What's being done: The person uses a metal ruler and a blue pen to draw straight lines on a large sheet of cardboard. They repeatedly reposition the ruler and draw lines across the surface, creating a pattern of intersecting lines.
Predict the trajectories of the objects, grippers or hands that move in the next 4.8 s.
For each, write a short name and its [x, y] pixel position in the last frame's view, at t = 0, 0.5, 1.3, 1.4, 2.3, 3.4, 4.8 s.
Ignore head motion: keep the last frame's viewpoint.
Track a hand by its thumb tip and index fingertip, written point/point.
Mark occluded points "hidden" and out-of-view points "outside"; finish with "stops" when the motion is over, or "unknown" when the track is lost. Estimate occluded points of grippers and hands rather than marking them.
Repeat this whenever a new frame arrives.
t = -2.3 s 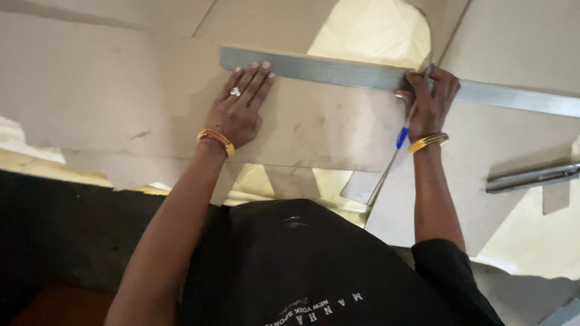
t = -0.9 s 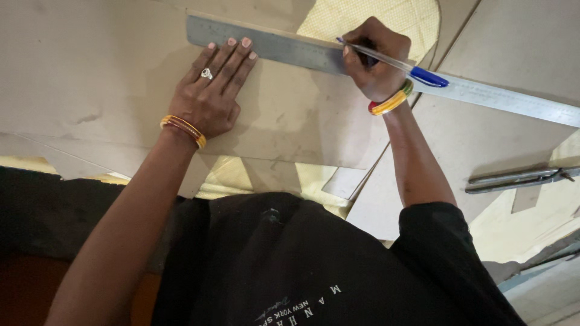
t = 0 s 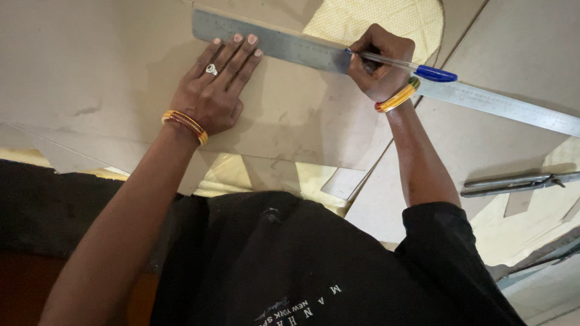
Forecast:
long metal ruler: [426, 86] [426, 85] [424, 84] [425, 85] [411, 82] [401, 80] [395, 82]
blue ballpoint pen: [401, 64] [402, 63] [399, 61] [407, 60] [347, 62] [326, 50] [326, 52]
right hand: [356, 54]/[359, 53] [357, 51]/[359, 49] [356, 50]/[360, 48] [360, 47]/[363, 46] [310, 44]/[311, 39] [284, 40]/[292, 35] [286, 42]/[290, 40]

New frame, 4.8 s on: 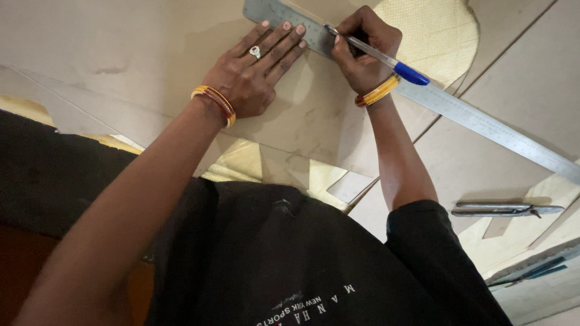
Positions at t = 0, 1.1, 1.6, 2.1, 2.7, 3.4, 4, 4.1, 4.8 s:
long metal ruler: [437, 100] [460, 156] [440, 160] [440, 91] [406, 84] [424, 90] [401, 87] [379, 86] [382, 94]
blue ballpoint pen: [376, 54] [451, 174] [431, 190] [422, 121] [382, 81] [387, 91] [365, 116] [349, 118] [386, 139]
rectangular cardboard sheet: [213, 54] [245, 99] [2, 49] [198, 13] [320, 71] stops
left hand: [269, 77]/[301, 40] [217, 87]/outside outside [231, 79]/[219, 71] outside outside outside outside outside
right hand: [339, 35]/[344, 34] [441, 158]/[465, 142] [432, 161]/[452, 157] [420, 87]/[441, 71] [371, 56]/[396, 28] [375, 68]/[406, 49] [366, 73]/[390, 64] [354, 75]/[377, 65] [387, 117]/[412, 110]

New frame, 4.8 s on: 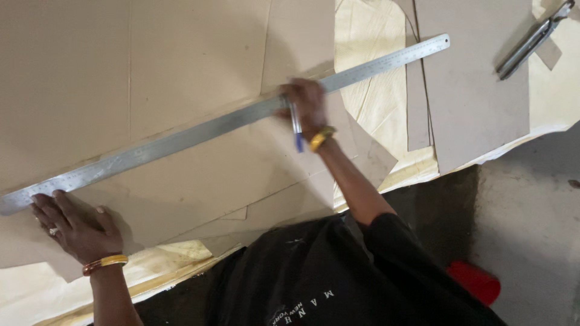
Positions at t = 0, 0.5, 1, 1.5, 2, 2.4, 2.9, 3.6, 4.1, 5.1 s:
long metal ruler: [249, 114] [239, 108] [203, 110] [201, 113] [192, 111] [186, 112] [203, 105] [210, 103] [205, 105] [199, 109]
blue ballpoint pen: [295, 122] [304, 115] [206, 110] [212, 96] [210, 93] [205, 99] [206, 103] [208, 97] [211, 92] [206, 95]
left hand: [100, 209]/[56, 193] [97, 202]/[50, 188] [89, 198]/[38, 184] [91, 196]/[41, 180] [87, 198]/[36, 181] [87, 192]/[32, 179] [92, 192]/[38, 176] [94, 192]/[43, 176] [93, 192]/[43, 177] [90, 194]/[41, 177]
right hand: [279, 112]/[280, 92] [278, 88]/[273, 77] [175, 111]/[172, 109] [180, 110]/[182, 106] [177, 106]/[180, 104] [174, 105]/[166, 104] [170, 103]/[161, 100] [174, 99]/[169, 97] [178, 105]/[176, 101] [175, 104]/[174, 102]

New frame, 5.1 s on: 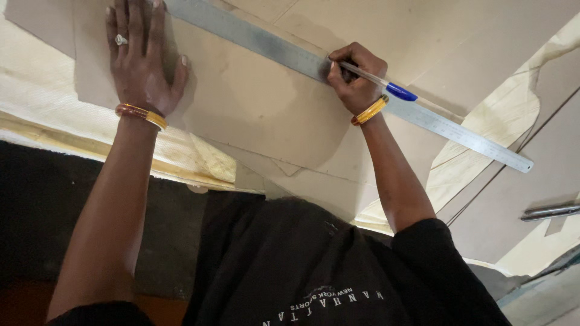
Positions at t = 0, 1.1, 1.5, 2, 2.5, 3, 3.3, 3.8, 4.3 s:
long metal ruler: [344, 78] [382, 93] [381, 89] [376, 83] [377, 81] [381, 81] [382, 81] [362, 76] [306, 75]
blue ballpoint pen: [372, 78] [339, 99] [340, 97] [342, 97] [344, 97] [346, 95] [348, 95] [296, 61] [188, 1]
left hand: [178, 59]/[155, 4] [208, 78]/[205, 29] [208, 77]/[211, 29] [209, 76]/[214, 29] [211, 76]/[218, 30] [214, 75]/[220, 30] [214, 75]/[220, 31] [211, 80]/[210, 36] [205, 85]/[204, 46]
right hand: [338, 58]/[339, 56] [325, 79]/[336, 62] [332, 78]/[338, 60] [335, 80]/[340, 61] [336, 78]/[340, 58] [339, 76]/[343, 58] [340, 77]/[343, 58] [271, 30]/[261, 12] outside

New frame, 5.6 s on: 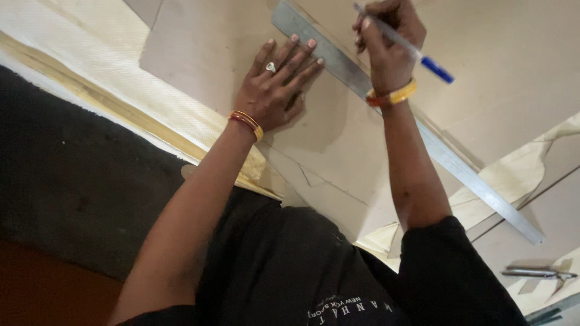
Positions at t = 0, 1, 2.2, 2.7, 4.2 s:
long metal ruler: [412, 127] [418, 129] [413, 128] [413, 131] [478, 186]
blue ballpoint pen: [403, 43] [378, 79] [380, 78] [383, 78] [449, 182]
left hand: [298, 94]/[321, 60] [300, 91]/[326, 59] [300, 92]/[326, 60] [299, 93]/[325, 61] [304, 115]/[333, 83]
right hand: [366, 20]/[368, 20] [349, 55]/[355, 53] [350, 55]/[356, 56] [355, 52]/[360, 53] [435, 166]/[463, 156]

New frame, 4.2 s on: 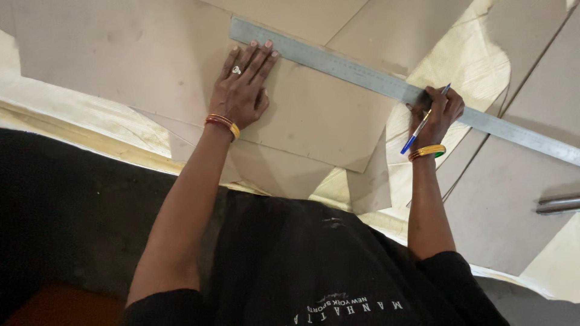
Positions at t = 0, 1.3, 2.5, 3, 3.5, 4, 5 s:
long metal ruler: [444, 107] [428, 98] [435, 98] [422, 99] [398, 93] [398, 95] [446, 113]
blue ballpoint pen: [425, 120] [404, 75] [411, 72] [375, 60] [351, 52] [349, 55] [420, 100]
left hand: [262, 92]/[275, 52] [275, 91]/[291, 53] [277, 88]/[294, 54] [276, 91]/[289, 56] [273, 92]/[286, 56] [276, 93]/[286, 58] [241, 91]/[252, 52]
right hand: [408, 110]/[427, 89] [371, 59]/[373, 56] [371, 63]/[375, 61] [345, 44]/[347, 39] [314, 46]/[316, 45] [314, 47]/[316, 45] [407, 64]/[415, 50]

